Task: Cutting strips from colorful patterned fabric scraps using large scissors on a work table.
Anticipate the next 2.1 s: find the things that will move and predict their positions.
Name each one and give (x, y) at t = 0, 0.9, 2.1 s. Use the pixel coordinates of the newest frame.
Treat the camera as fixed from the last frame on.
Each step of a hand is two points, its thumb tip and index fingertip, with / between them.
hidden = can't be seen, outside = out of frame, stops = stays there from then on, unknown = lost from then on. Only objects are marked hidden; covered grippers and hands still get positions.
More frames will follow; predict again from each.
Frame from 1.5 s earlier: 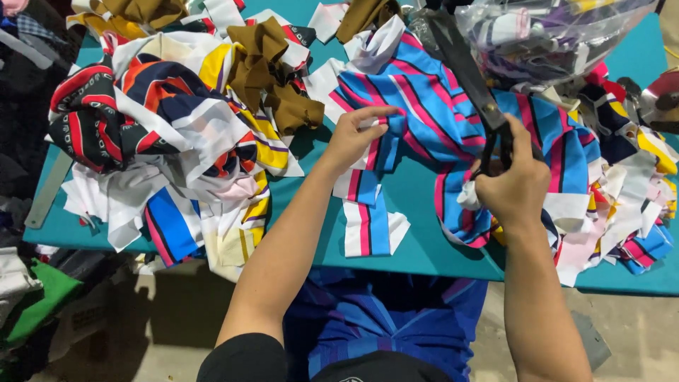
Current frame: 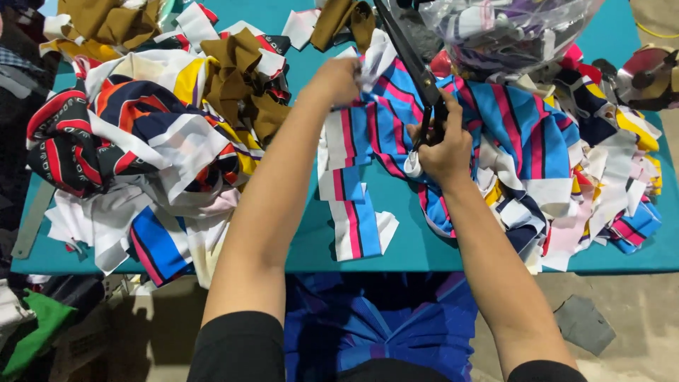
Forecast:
large black scissors: (424, 82) (415, 84) (400, 89)
blue fabric with pink and black stripes: (405, 108) (389, 110) (391, 111)
left hand: (349, 88)/(362, 77) (345, 122)/(338, 117) (365, 130)/(361, 99)
right hand: (408, 127)/(441, 92) (406, 127)/(434, 93) (404, 139)/(418, 97)

